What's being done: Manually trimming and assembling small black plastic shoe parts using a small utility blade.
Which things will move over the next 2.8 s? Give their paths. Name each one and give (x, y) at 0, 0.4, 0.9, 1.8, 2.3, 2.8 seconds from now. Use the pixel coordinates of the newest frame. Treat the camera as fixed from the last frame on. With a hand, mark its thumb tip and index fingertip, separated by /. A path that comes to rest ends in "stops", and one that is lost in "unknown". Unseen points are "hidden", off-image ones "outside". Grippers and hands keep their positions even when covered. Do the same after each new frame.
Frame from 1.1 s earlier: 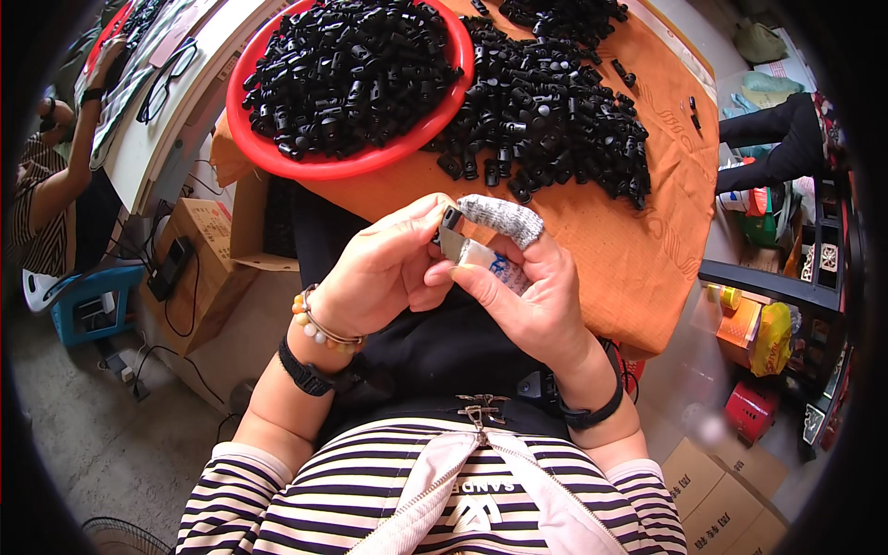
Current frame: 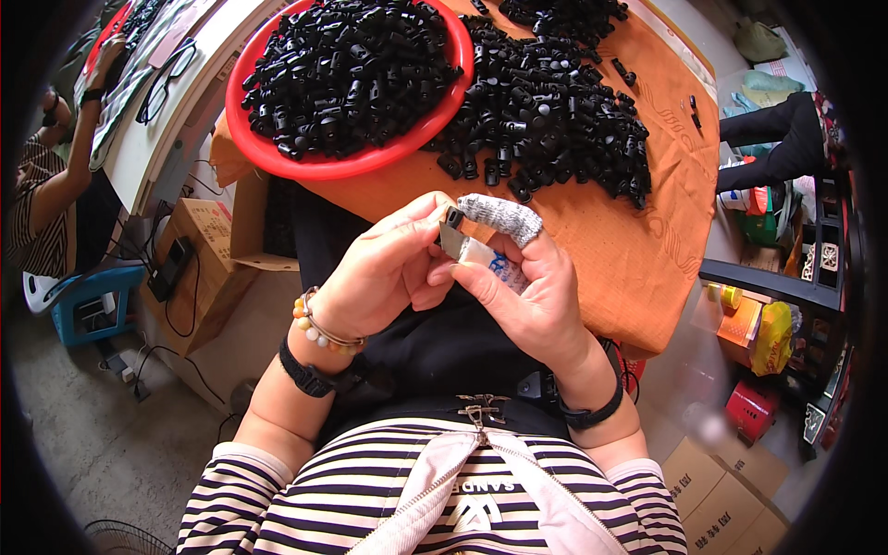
small utility blade with blue-and-white wrap: (479, 254) (483, 240) (516, 197) (549, 203) (491, 179) (497, 218)
small black plastic part: (452, 219) (449, 233) (463, 241) hidden hidden hidden
left hand: (432, 209)/(458, 223) (436, 212)/(456, 232) (448, 218)/(458, 247) (317, 156)/(339, 146) (432, 199)/(443, 196) (455, 207)/(467, 200)
right hand: (465, 266)/(470, 211) (473, 258)/(474, 213) (501, 216)/(515, 164) (509, 201)/(529, 160) (489, 187)/(499, 139) (483, 226)/(506, 159)

